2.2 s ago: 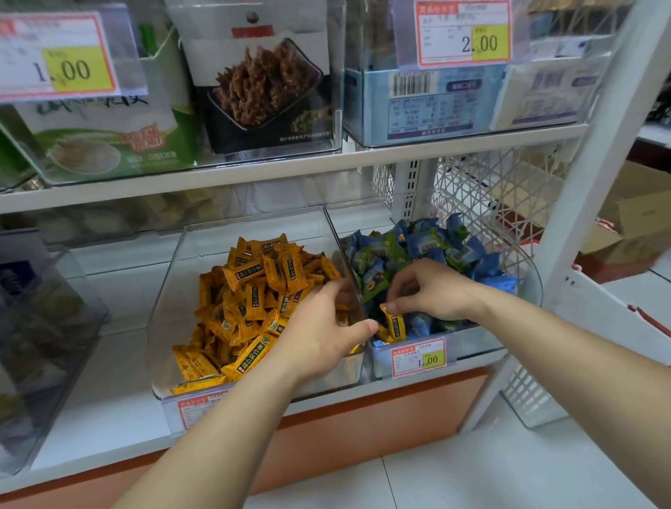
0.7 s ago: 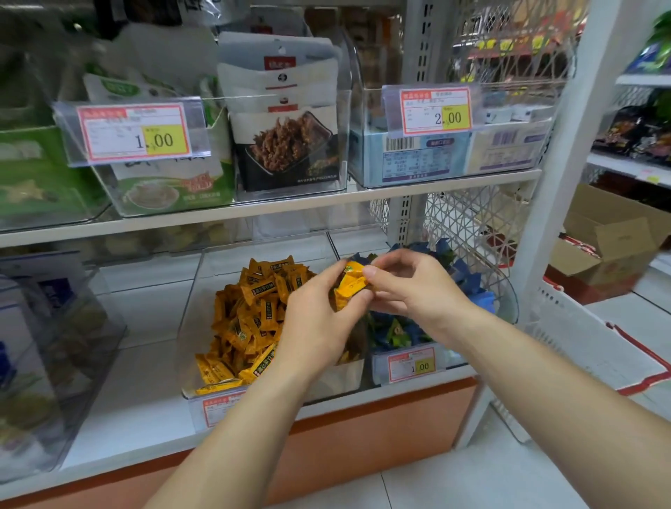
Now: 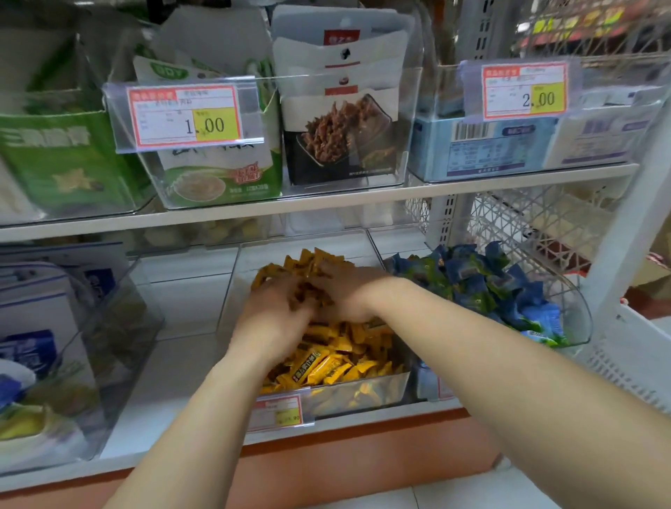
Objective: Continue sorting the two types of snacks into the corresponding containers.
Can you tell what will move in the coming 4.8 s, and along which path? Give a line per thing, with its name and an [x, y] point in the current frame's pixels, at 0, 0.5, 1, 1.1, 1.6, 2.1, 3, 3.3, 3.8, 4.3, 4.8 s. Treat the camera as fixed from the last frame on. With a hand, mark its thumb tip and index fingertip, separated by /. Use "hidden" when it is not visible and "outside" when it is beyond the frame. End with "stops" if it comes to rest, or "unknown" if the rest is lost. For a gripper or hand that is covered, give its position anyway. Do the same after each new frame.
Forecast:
small bunch of yellow snack packets: hidden hidden hidden hidden hidden hidden hidden [416, 311] [416, 311] [419, 310] [446, 273]
left hand: [310, 294]/[309, 275] [313, 318]/[312, 291] [419, 322]/[393, 280] [420, 324]/[393, 280] [421, 330]/[402, 285] [410, 328]/[397, 282] [415, 328]/[401, 282] [419, 330]/[400, 283] [419, 329]/[396, 282] [419, 330]/[399, 283] [425, 325]/[394, 278]
right hand: [311, 315]/[306, 279] [412, 288]/[406, 277] [409, 342]/[391, 297] [417, 339]/[399, 310] [400, 334]/[385, 308] [413, 352]/[395, 319] [406, 333]/[390, 297] [428, 325]/[447, 312] [393, 330]/[392, 315] [398, 343]/[393, 327] [407, 284]/[423, 284]

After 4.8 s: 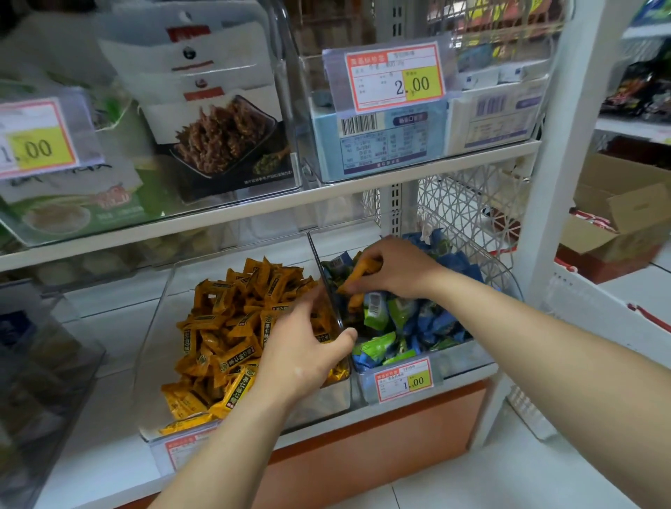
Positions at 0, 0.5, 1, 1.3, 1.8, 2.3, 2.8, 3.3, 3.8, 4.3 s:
small bunch of yellow snack packets: [362, 275] [347, 276] hidden hidden hidden hidden hidden hidden hidden hidden
yellow snack packet: hidden hidden hidden hidden hidden hidden hidden hidden [367, 298] [303, 280]
left hand: [357, 329]/[329, 282] [361, 296]/[341, 263] [273, 305]/[258, 282] [349, 316]/[319, 285] [351, 325]/[333, 287] [351, 325]/[332, 287] [351, 325]/[334, 291] [354, 321]/[335, 291] [352, 322]/[334, 290] [309, 283]/[303, 265]
right hand: [342, 287]/[362, 284] [336, 271]/[350, 276] [376, 260]/[374, 258] [363, 273]/[357, 256] [341, 303]/[345, 292] [348, 303]/[353, 295] [348, 299]/[355, 291] [394, 268]/[389, 248] [371, 291]/[368, 296] [345, 252]/[343, 247]

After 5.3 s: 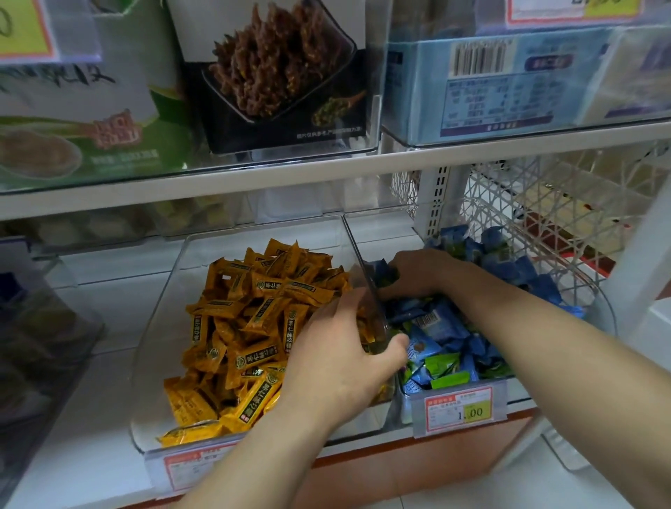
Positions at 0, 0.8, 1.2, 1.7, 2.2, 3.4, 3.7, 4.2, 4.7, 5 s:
yellow snack packet: hidden [394, 273] [394, 273] [409, 303] [298, 279] hidden hidden hidden hidden hidden
yellow snack packet: hidden hidden hidden [397, 277] hidden [405, 238] [375, 262] hidden hidden hidden
yellow snack packet: hidden hidden hidden hidden hidden hidden hidden hidden [434, 252] [417, 271]
left hand: [408, 337]/[378, 286] [413, 332]/[377, 295] [411, 325]/[374, 280] [416, 330]/[376, 282] [317, 277]/[319, 248] [401, 303]/[373, 271] [375, 266]/[369, 243] [410, 312]/[379, 269] [408, 310]/[380, 261] [417, 285]/[402, 233]
right hand: [368, 298]/[394, 286] [415, 269]/[412, 261] [415, 300]/[431, 310] [411, 305]/[399, 289] [405, 228]/[398, 234] [415, 225]/[412, 229] [398, 253]/[392, 248] [447, 262]/[459, 245] [432, 257]/[431, 245] [426, 275]/[425, 253]

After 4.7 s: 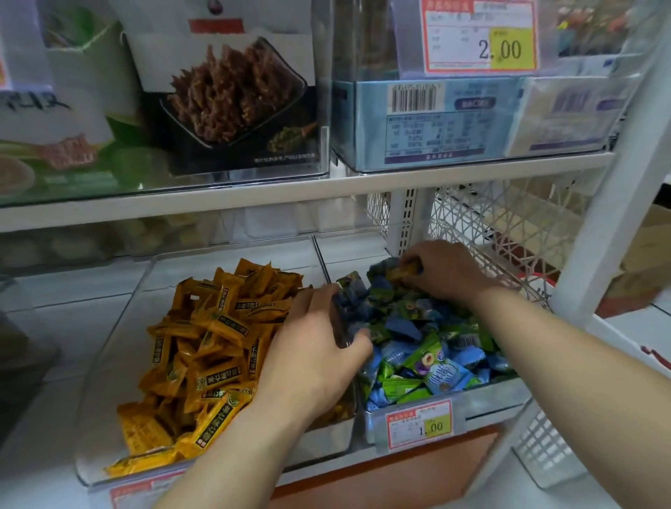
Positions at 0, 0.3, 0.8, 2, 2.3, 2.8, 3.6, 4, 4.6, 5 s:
yellow snack packet: [402, 271] [377, 288] hidden hidden hidden hidden hidden hidden hidden hidden
yellow snack packet: hidden hidden hidden hidden hidden hidden [489, 308] [480, 316] [481, 327] [485, 326]
left hand: [370, 326]/[344, 279] [376, 302]/[361, 251] [269, 317]/[253, 296] [373, 283]/[361, 279] [423, 269]/[423, 252] [418, 267]/[416, 256] [456, 262]/[451, 255] [450, 280]/[440, 274] [396, 270]/[373, 261] [452, 268]/[435, 288]
right hand: [399, 275]/[398, 264] [386, 291]/[385, 271] [484, 361]/[475, 325] [458, 346]/[452, 318] [456, 345]/[453, 320] [457, 344]/[452, 314] [496, 318]/[488, 306] [480, 330]/[490, 330] [475, 334]/[484, 328] [478, 337]/[488, 336]

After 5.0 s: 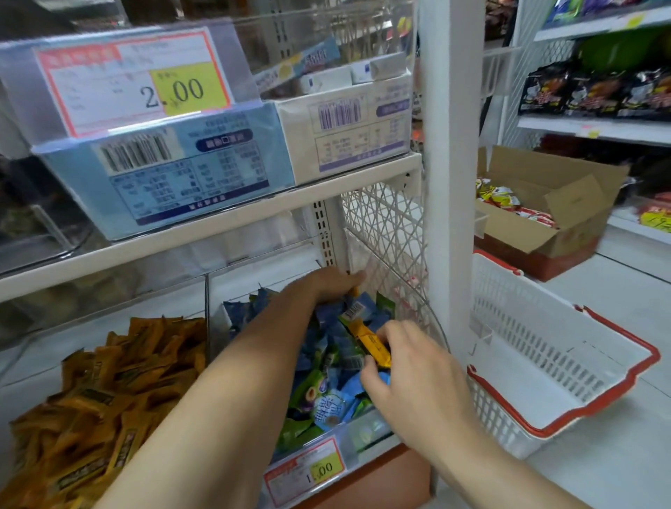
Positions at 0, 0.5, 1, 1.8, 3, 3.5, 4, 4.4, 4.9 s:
yellow snack packet: [371, 343] [372, 347] [369, 344] [241, 318] hidden hidden hidden hidden hidden
small bunch of yellow snack packets: [355, 291] [356, 283] [333, 255] [83, 331] hidden hidden hidden hidden hidden
yellow snack packet: hidden hidden hidden hidden [331, 335] [274, 328] hidden hidden hidden
left hand: [365, 274]/[351, 299] [361, 297]/[356, 298] [342, 251]/[337, 247] [210, 306]/[208, 287] [253, 345]/[247, 306] [295, 327]/[289, 301] [175, 337]/[167, 306] [339, 279]/[336, 279] [339, 306]/[343, 306]
right hand: [364, 357]/[376, 353] [363, 359]/[374, 351] [365, 350]/[372, 341] [241, 329]/[255, 318] [328, 314]/[328, 305] [293, 316]/[292, 308] [324, 352]/[342, 304] [324, 378]/[342, 331] [333, 377]/[345, 328]

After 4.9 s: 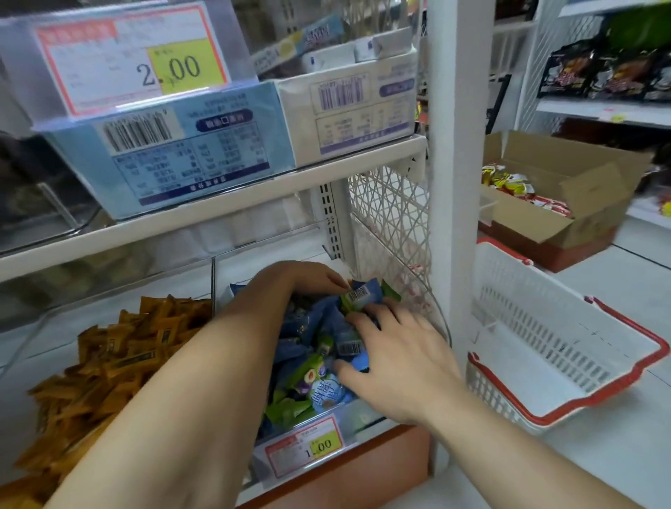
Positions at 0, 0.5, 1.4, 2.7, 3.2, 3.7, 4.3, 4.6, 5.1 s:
yellow snack packet: hidden [305, 273] [298, 306] hidden hidden hidden hidden hidden hidden
yellow snack packet: hidden hidden hidden hidden hidden [332, 281] [292, 291] [222, 313] hidden
left hand: [343, 291]/[347, 291] [321, 247]/[314, 239] [297, 301]/[295, 279] [286, 269]/[291, 273] [362, 285]/[347, 283] [329, 263]/[330, 260] [270, 281]/[269, 283] [224, 320]/[205, 320] [299, 288]/[301, 284]
right hand: [333, 358]/[347, 313] [335, 360]/[344, 309] [292, 326]/[306, 305] [317, 359]/[345, 310] [321, 360]/[346, 315] [318, 360]/[344, 317] [309, 313]/[310, 288] [270, 320]/[259, 312] [328, 371]/[357, 325]

